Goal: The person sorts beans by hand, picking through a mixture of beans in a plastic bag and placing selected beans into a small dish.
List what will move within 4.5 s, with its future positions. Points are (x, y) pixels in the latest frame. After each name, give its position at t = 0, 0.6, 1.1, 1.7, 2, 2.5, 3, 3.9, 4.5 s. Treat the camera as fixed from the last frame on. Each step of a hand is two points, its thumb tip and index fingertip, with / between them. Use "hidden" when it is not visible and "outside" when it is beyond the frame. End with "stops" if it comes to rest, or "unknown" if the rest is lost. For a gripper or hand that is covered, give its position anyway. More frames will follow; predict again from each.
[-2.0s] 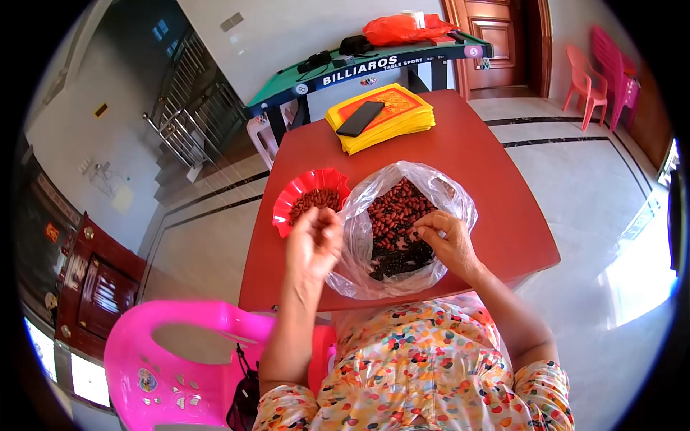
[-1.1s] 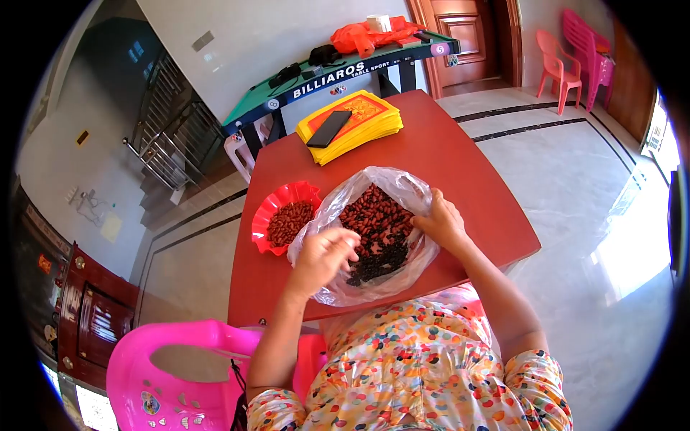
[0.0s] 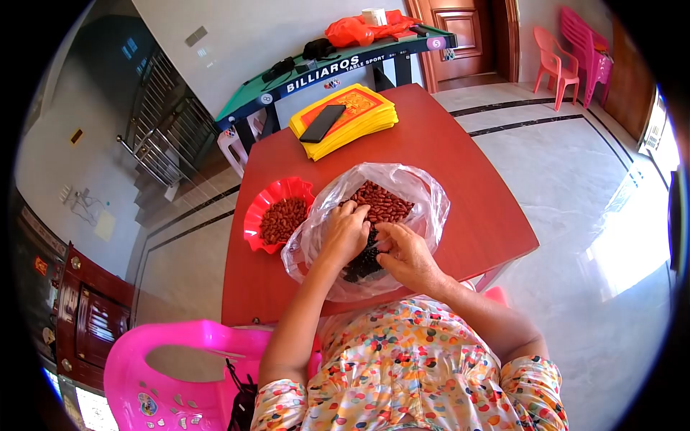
left hand: (366, 222)/(366, 207) (360, 255)/(365, 244) (365, 239)/(370, 227) (363, 254)/(369, 242) (363, 254)/(371, 247) (356, 252)/(359, 245) (354, 244)/(357, 236) (370, 268)/(371, 259) (363, 253)/(362, 250)
right hand: (382, 256)/(378, 227) (398, 245)/(391, 231) (403, 236)/(401, 235) (405, 239)/(401, 235) (401, 241)/(396, 237) (395, 245)/(388, 244) (398, 238)/(391, 239) stops

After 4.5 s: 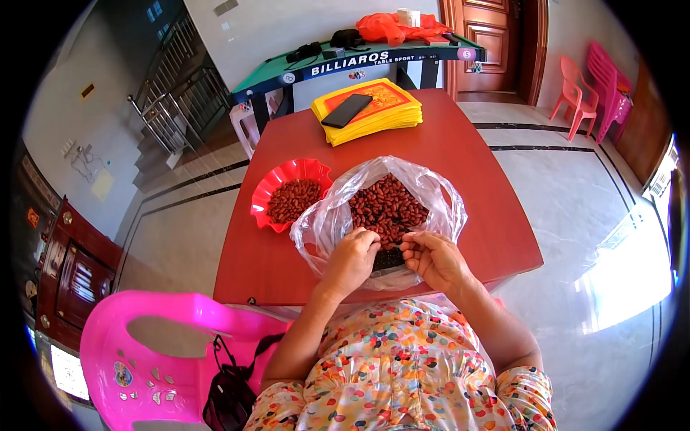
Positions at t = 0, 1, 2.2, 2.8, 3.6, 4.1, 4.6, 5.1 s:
left hand: (378, 245)/(377, 242) (369, 271)/(367, 266) (399, 256)/(403, 247) (365, 255)/(369, 244) (371, 244)/(374, 236) (398, 255)/(402, 246) (371, 247)/(375, 238) (374, 257)/(375, 252)
right hand: (417, 232)/(408, 237) (408, 240)/(399, 249) (407, 241)/(395, 249) (413, 235)/(402, 242) unknown

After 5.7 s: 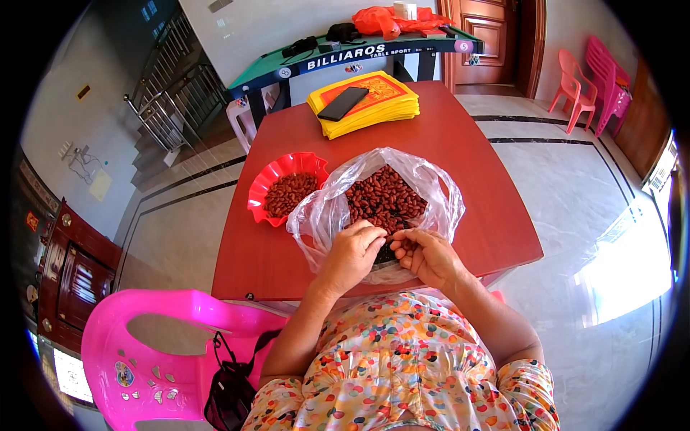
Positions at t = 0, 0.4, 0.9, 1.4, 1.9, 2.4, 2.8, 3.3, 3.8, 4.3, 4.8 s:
left hand: (383, 240)/(383, 232) (383, 241)/(389, 230) (360, 260)/(356, 256) (367, 250)/(362, 249) (391, 247)/(394, 239) (356, 250)/(357, 245) (360, 258)/(360, 250) (362, 252)/(358, 247) (366, 239)/(366, 234) (388, 249)/(392, 242) (360, 259)/(361, 249)

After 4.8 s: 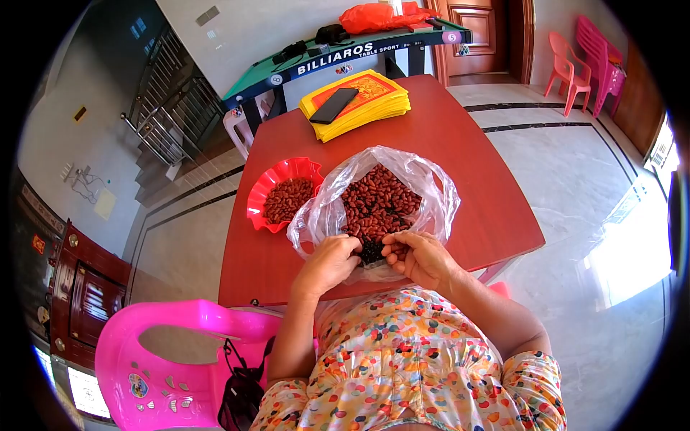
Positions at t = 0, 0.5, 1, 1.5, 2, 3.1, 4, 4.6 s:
left hand: (358, 258)/(359, 249) (361, 250)/(360, 245) (376, 236)/(375, 231) (360, 243)/(363, 232) (367, 247)/(370, 238) (379, 241)/(376, 232) (365, 249)/(363, 245) (358, 241)/(363, 234)

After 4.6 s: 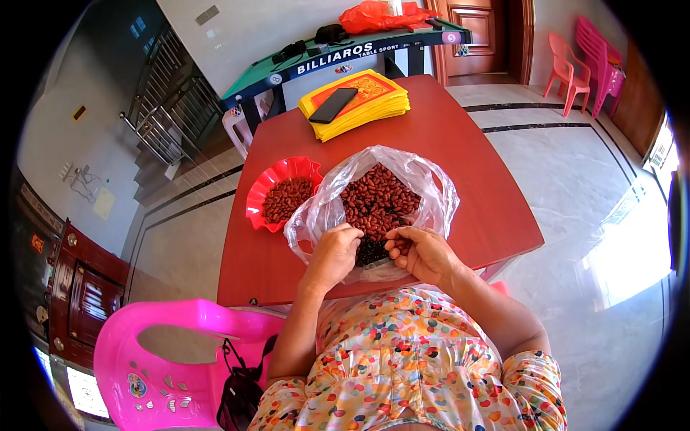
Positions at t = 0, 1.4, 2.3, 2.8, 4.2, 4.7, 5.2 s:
left hand: (357, 241)/(362, 234) (342, 219)/(343, 216) (353, 227)/(356, 224) (373, 243)/(375, 234) (377, 245)/(381, 235) (374, 245)/(370, 240) (399, 252)/(400, 243)

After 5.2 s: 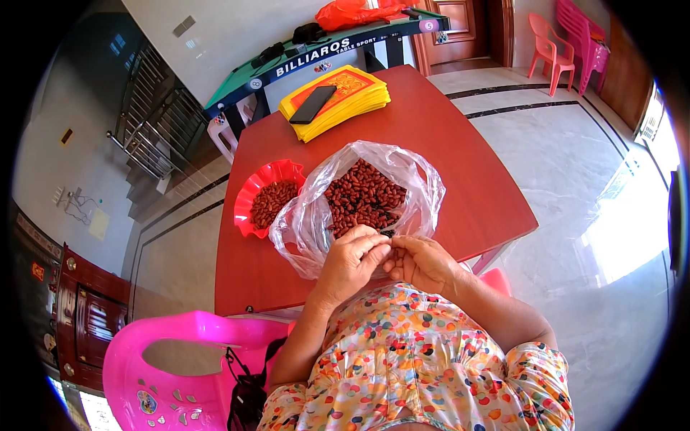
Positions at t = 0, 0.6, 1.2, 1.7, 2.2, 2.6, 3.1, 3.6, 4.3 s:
left hand: (386, 248)/(386, 238) (368, 245)/(372, 235) (365, 241)/(365, 235) (382, 247)/(387, 239) (361, 243)/(363, 234) (361, 246)/(362, 240) (360, 244)/(361, 238) (367, 237)/(370, 230) (361, 241)/(366, 233)

